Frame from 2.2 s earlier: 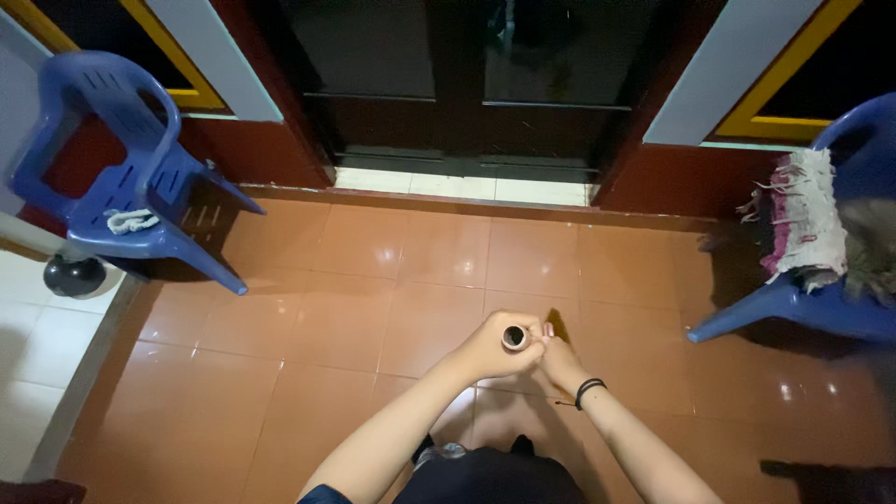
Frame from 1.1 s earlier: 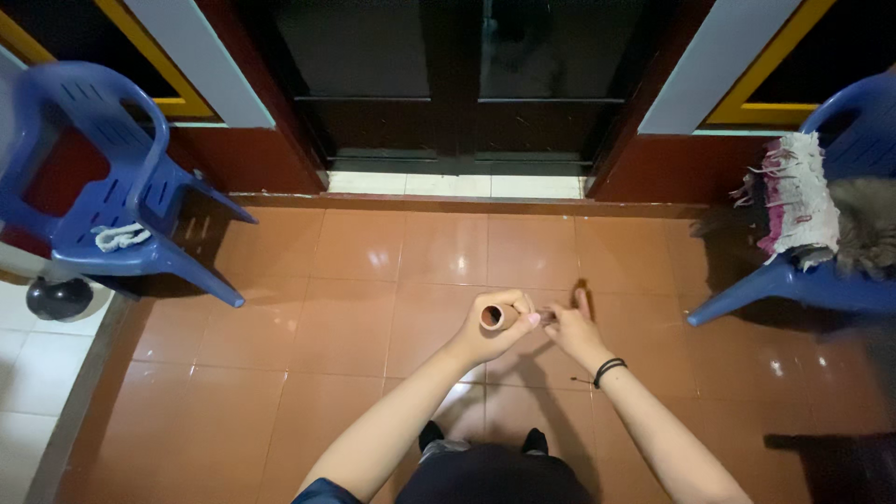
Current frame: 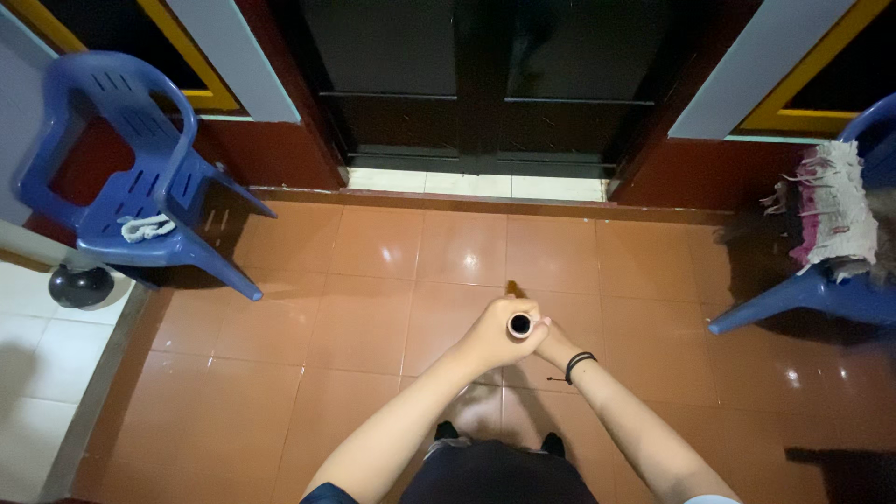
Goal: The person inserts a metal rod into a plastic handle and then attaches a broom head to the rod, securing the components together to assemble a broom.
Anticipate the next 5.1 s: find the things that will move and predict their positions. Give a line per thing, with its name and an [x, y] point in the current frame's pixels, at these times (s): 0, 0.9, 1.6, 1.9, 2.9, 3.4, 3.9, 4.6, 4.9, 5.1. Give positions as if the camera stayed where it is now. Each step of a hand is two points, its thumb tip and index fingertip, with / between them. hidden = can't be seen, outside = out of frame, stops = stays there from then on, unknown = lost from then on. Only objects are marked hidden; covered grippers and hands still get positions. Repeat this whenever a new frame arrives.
broom with metal rod and brown handle: [519, 326] [508, 329] [543, 353] [508, 342] [436, 341] [540, 331] [629, 356] [573, 341] [523, 314] [497, 310]
left hand: [547, 326]/[526, 336] [505, 315]/[491, 322] [532, 344]/[523, 349] [511, 336]/[499, 346] [459, 332]/[438, 340] [558, 322]/[535, 327] [635, 351]/[630, 352] [589, 339]/[576, 346] [547, 307]/[533, 317] [524, 301]/[506, 313]
right hand: [516, 333]/[519, 336] [515, 346]/[516, 327] [545, 365]/[544, 358] [505, 355]/[506, 354] [435, 346]/[437, 342] [536, 338]/[539, 328] [616, 364]/[619, 353] [563, 338]/[553, 342] [518, 318]/[519, 332] [485, 327]/[489, 336]

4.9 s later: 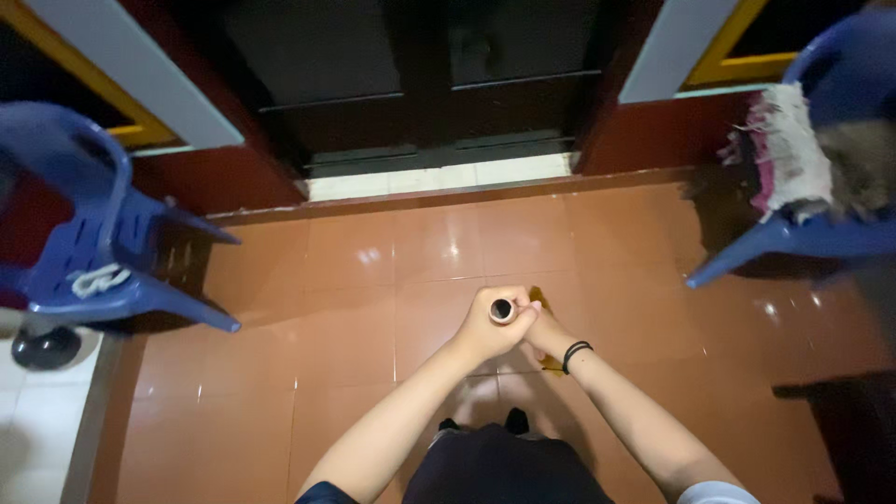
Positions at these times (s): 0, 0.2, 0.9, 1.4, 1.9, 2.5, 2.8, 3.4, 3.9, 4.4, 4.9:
broom with metal rod and brown handle: [512, 314] [485, 313] [435, 328] [526, 304] [576, 298] [512, 318] [458, 322] [390, 355] [394, 346] [482, 325] [494, 344]
left hand: [535, 307]/[522, 320] [509, 306]/[493, 322] [458, 312]/[441, 334] [517, 295]/[504, 313] [582, 313]/[571, 318] [525, 321]/[514, 329] [467, 321]/[461, 330] [383, 354]/[377, 375] [351, 347]/[340, 341] [444, 307]/[449, 298] [466, 337]/[472, 334]
right hand: [509, 314]/[512, 328] [477, 328]/[482, 337] [436, 331]/[442, 329] [525, 314]/[526, 302] [574, 297]/[574, 298] [504, 313]/[515, 311] [452, 307]/[450, 289] [393, 352]/[398, 350] [412, 348]/[412, 334] [498, 338]/[504, 329] [504, 354]/[508, 349]

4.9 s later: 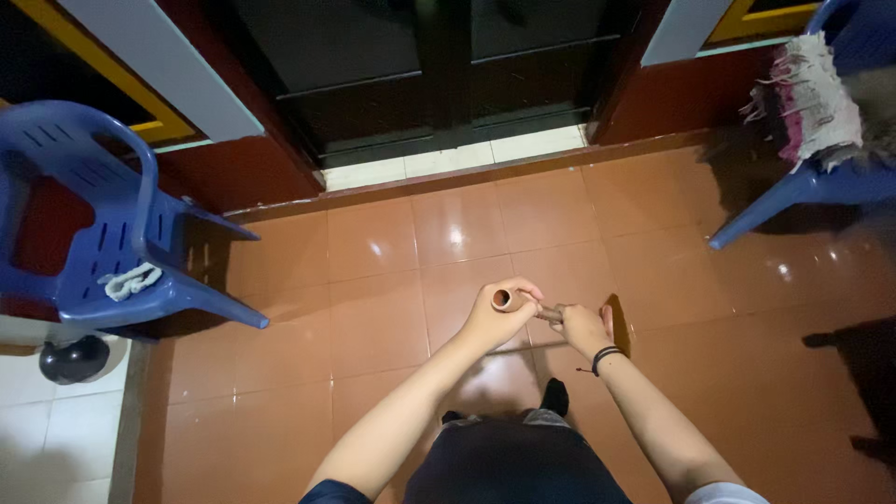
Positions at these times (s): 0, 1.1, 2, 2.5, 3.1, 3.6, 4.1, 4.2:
broom with metal rod and brown handle: [549, 314] [397, 329] [438, 311] [520, 306] [468, 311] [389, 335] [337, 367] [345, 354]
left hand: [533, 305]/[538, 301] [401, 328]/[406, 321] [394, 293]/[397, 292] [498, 308]/[496, 314] [458, 317]/[453, 329] [371, 340]/[369, 351] [309, 364]/[308, 383] [293, 362]/[293, 378]
right hand: [552, 325]/[554, 320] [403, 327]/[401, 335] [462, 322]/[466, 312] [533, 311]/[535, 305] [476, 304]/[479, 316] [406, 322]/[410, 329] [361, 349]/[367, 345] [368, 352]/[371, 344]

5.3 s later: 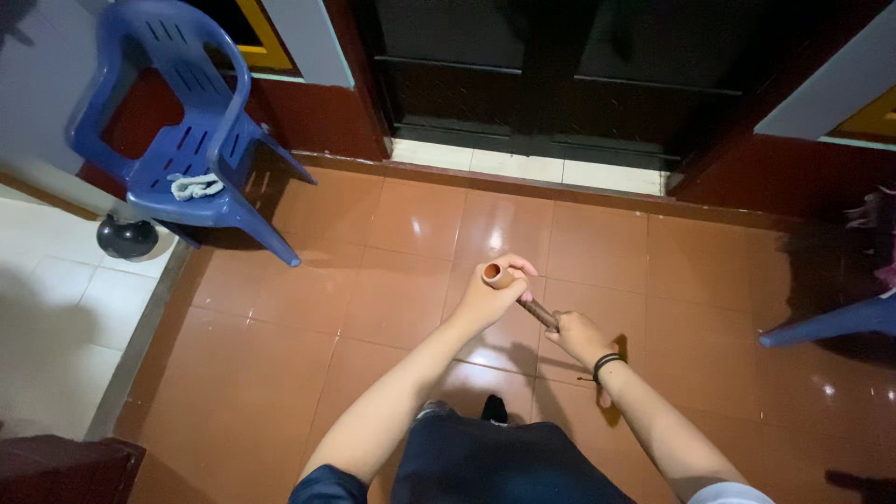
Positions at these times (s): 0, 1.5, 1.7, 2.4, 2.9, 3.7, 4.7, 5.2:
broom with metal rod and brown handle: [539, 312] [358, 293] [383, 294] [456, 308] [392, 306] [297, 318] [417, 316] [362, 317]
left hand: [522, 282]/[531, 276] [335, 287]/[339, 271] [338, 277]/[341, 268] [415, 318]/[416, 319] [355, 307]/[350, 320] [258, 307]/[246, 324] [375, 292]/[369, 300] [316, 295]/[309, 309]
right hand: [546, 334]/[555, 328] [384, 308]/[378, 291] [409, 309]/[401, 288] [476, 309]/[480, 305] [410, 311]/[415, 309] [323, 322]/[334, 317] [444, 329]/[451, 326] [384, 327]/[398, 325]

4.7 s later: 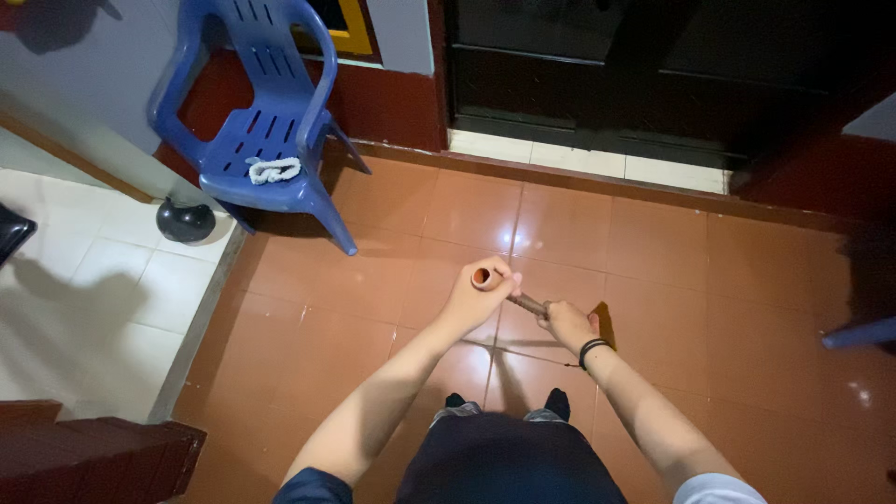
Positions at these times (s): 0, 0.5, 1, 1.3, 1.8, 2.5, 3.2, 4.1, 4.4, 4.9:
broom with metal rod and brown handle: [531, 305] [481, 304] [417, 305] [376, 303] [393, 296] [494, 273] [432, 291] [401, 304] [447, 275] [478, 284]
left hand: [516, 278]/[510, 286] [470, 278]/[462, 291] [403, 280]/[392, 299] [381, 287]/[370, 310] [350, 273]/[343, 295] [466, 268]/[465, 275] [409, 281]/[407, 297] [360, 292]/[354, 309] [405, 273]/[405, 279] [454, 282]/[452, 294]
right hand: [541, 321]/[545, 319] [484, 316]/[495, 315] [420, 313]/[428, 312] [377, 299]/[380, 310] [405, 305]/[395, 289] [507, 278]/[511, 274] [442, 295]/[427, 291] [421, 308]/[421, 295] [477, 281]/[480, 271] [493, 283]/[498, 279]

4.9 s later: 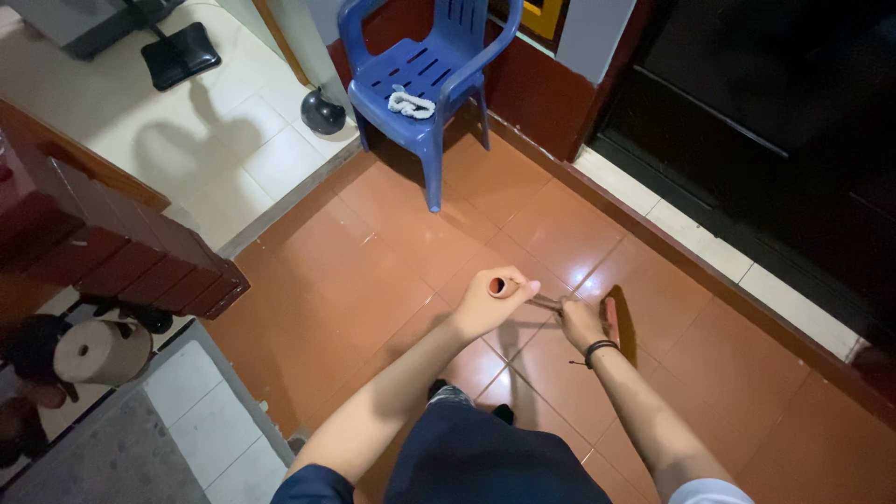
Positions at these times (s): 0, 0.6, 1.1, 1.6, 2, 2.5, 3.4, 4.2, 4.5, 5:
broom with metal rod and brown handle: [546, 302] [476, 292] [427, 282] [452, 235] [438, 242] [380, 246] [421, 207] [387, 215] [368, 209] [375, 215]
left hand: [535, 286]/[526, 296] [474, 259]/[462, 276] [410, 243]/[402, 259] [420, 239]/[418, 227] [420, 260]/[414, 249] [343, 241]/[335, 242] [372, 220]/[380, 199] [379, 214]/[384, 216] [359, 212]/[364, 214] [379, 229]/[382, 217]
right hand: [555, 311]/[561, 310] [475, 295]/[466, 285] [437, 295]/[431, 285] [465, 246]/[468, 238] [451, 253]/[445, 242] [405, 265]/[402, 252] [397, 221]/[401, 213] [389, 216]/[385, 215] [382, 218]/[378, 207] [385, 226]/[381, 221]

